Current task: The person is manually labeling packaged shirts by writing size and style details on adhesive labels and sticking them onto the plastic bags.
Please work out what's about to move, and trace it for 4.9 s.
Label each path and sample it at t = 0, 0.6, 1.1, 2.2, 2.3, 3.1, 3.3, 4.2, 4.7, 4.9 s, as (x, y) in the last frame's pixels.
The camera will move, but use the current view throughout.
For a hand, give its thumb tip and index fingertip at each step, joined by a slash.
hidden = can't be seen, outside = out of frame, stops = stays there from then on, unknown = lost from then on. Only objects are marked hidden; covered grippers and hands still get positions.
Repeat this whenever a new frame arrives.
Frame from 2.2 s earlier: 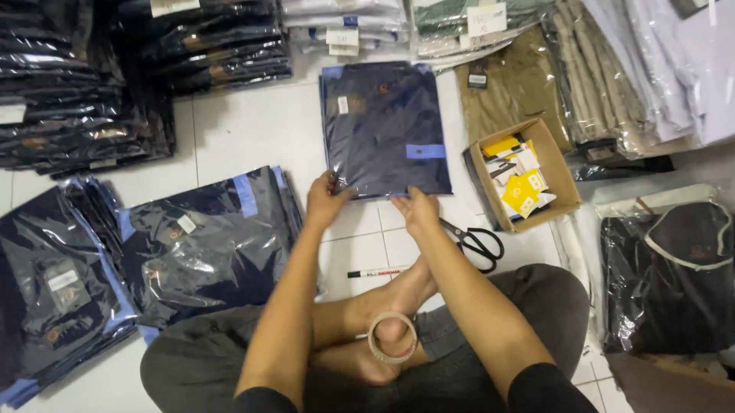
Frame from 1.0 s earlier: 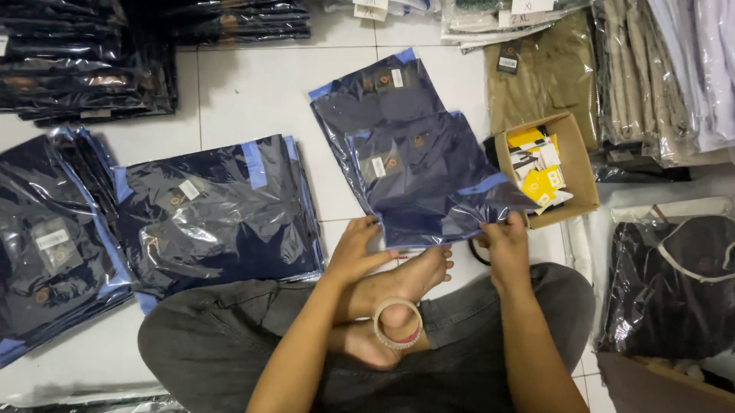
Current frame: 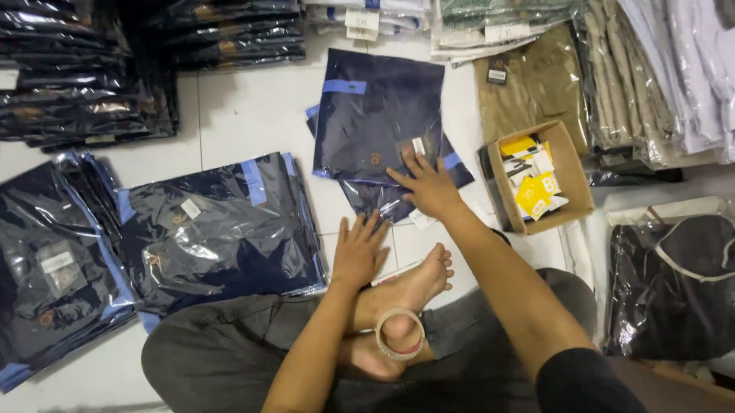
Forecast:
navy shirt in clear plastic bag: (379, 117) (383, 148) (382, 143) (387, 130) (381, 132) (381, 132) (381, 132) (381, 119) (379, 136) (379, 136)
navy shirt in clear plastic bag with handwritten label: (388, 189) (379, 161) (380, 153) (385, 139) (378, 140) (378, 140) (378, 140) (380, 125) (374, 147) (374, 147)
white marker pen: (393, 275) (393, 275) (393, 275) (393, 275) (393, 275) (393, 275) (393, 275) (393, 275) (388, 298) (386, 302)
white paper label: hidden hidden (426, 246) (426, 246) (426, 246) (432, 217) (429, 224) (386, 259) stops
left hand: (385, 250)/(387, 223) (354, 237)/(345, 211) (348, 230)/(346, 209) (341, 202)/(335, 182) (355, 217)/(354, 201) (441, 269)/(428, 230) (437, 263)/(433, 229) (352, 210)/(358, 184) (369, 294)/(370, 277) (381, 302)/(381, 292)
right hand: (406, 198)/(388, 171) (426, 210)/(407, 204) (443, 215)/(447, 180) (442, 242)/(430, 210) (437, 244)/(430, 213) (472, 224)/(472, 224) (444, 234)/(445, 231) (425, 198)/(419, 176) (405, 284)/(405, 282) (402, 291)/(407, 292)

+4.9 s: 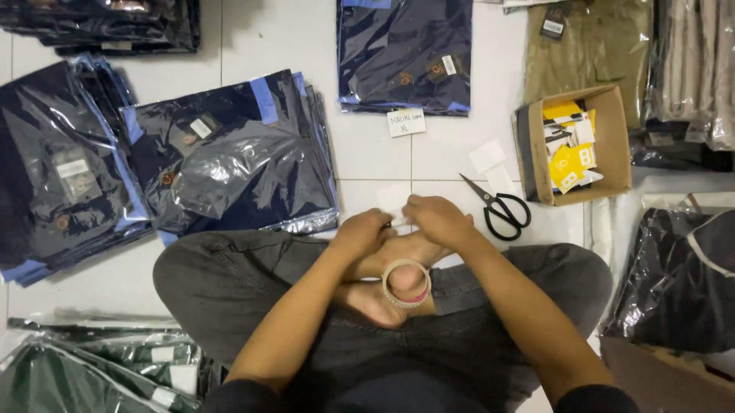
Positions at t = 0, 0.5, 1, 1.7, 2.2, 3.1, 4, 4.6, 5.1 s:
white marker pen: (397, 223) (408, 229) (496, 190) (427, 174) (440, 157) (418, 158) stops
white paper label: (394, 198) (394, 198) (400, 183) (399, 170) (397, 165) (390, 161) (385, 157) stops
left hand: (389, 233)/(390, 223) (395, 225)/(395, 238) (396, 213)/(389, 201) (387, 193)/(386, 186) (384, 186)/(381, 174) (383, 188)/(384, 168) stops
right hand: (412, 223)/(416, 226) (415, 232)/(405, 223) (505, 191)/(491, 174) (403, 174)/(404, 155) (430, 138)/(413, 133) (390, 154)/(393, 152) (387, 156)/(393, 159) (390, 153)/(397, 158) (390, 149)/(399, 157)

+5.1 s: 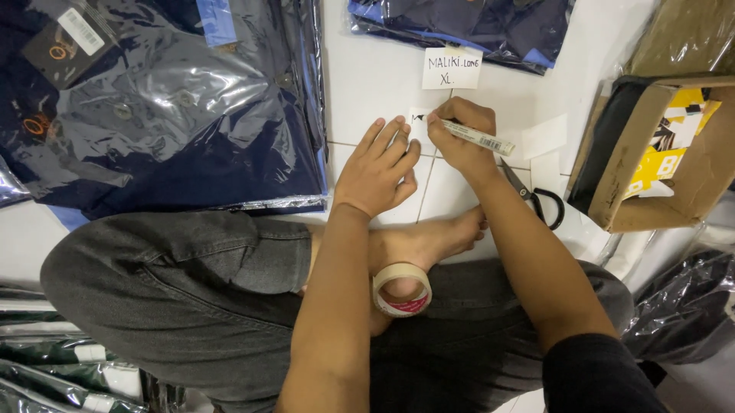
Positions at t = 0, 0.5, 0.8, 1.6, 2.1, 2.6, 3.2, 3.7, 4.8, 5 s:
white marker pen: (466, 133) (485, 135) (478, 129) (465, 122) (477, 120) (468, 122) (469, 122) (470, 123) stops
right hand: (432, 114)/(441, 128) (454, 114)/(456, 120) (442, 115)/(445, 119) (427, 110)/(435, 116) (437, 108)/(446, 117) (429, 110)/(440, 117) (431, 107)/(441, 117) (432, 114)/(443, 122) (435, 114)/(444, 121) (438, 110)/(445, 118)

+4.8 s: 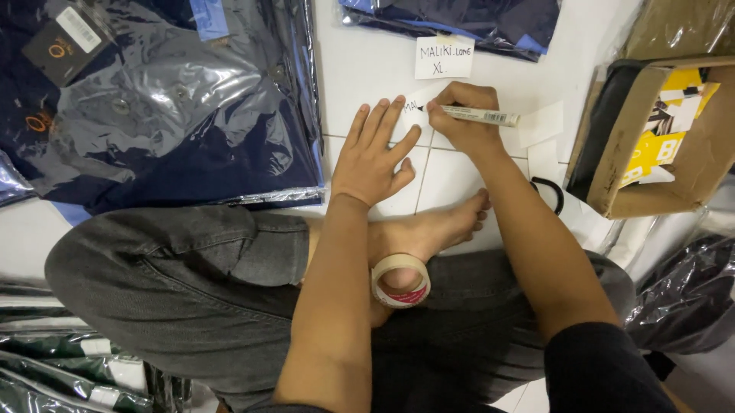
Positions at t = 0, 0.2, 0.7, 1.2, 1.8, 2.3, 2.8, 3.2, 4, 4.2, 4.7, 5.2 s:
white marker pen: (469, 115) (470, 113) (472, 110) (480, 114) (474, 110) (478, 113) (478, 111) (477, 116) (477, 113) (480, 118) (488, 112) (484, 111)
right hand: (431, 105)/(439, 112) (433, 101)/(440, 109) (437, 101)/(443, 106) (443, 105)/(449, 109) (437, 101)/(446, 109) (440, 104)/(451, 113) (442, 100)/(452, 112) (441, 103)/(449, 112) (443, 99)/(450, 110) stops

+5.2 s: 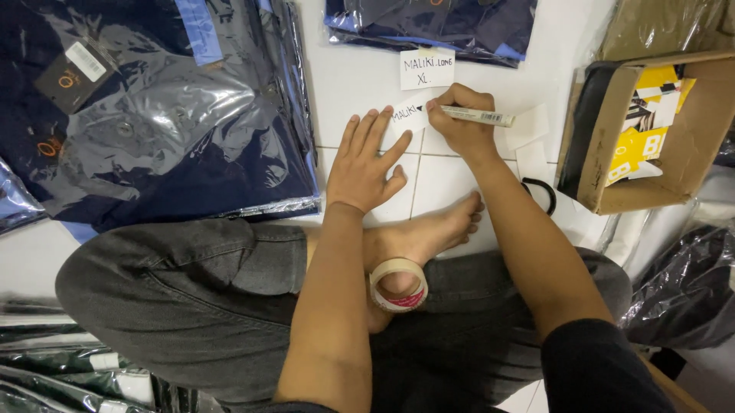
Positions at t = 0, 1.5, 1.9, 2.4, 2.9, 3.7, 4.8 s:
right hand: (431, 106)/(437, 113) (437, 100)/(445, 110) stops

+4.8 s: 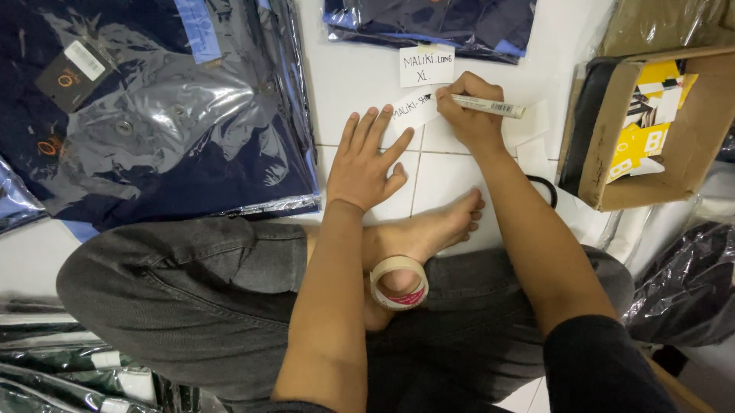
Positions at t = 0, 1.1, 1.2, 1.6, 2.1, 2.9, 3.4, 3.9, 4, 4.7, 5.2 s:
white marker pen: (474, 104) (479, 107) (477, 107) (478, 106) (482, 110) (444, 113) (443, 112) (444, 112) (450, 109) (450, 129) (465, 136)
white paper label: (415, 111) (415, 111) (415, 111) (415, 111) (395, 116) (388, 119) (389, 117) (389, 117) (389, 117) (395, 112) (394, 120)
right hand: (444, 99)/(450, 109) (446, 97)/(457, 109) (444, 96)/(455, 108) (445, 97)/(456, 108) (448, 101)/(453, 106) (411, 101)/(419, 110) (411, 104)/(417, 110) (412, 100)/(419, 108) (415, 99)/(424, 104) (408, 116)/(430, 107) (441, 122)/(439, 114)

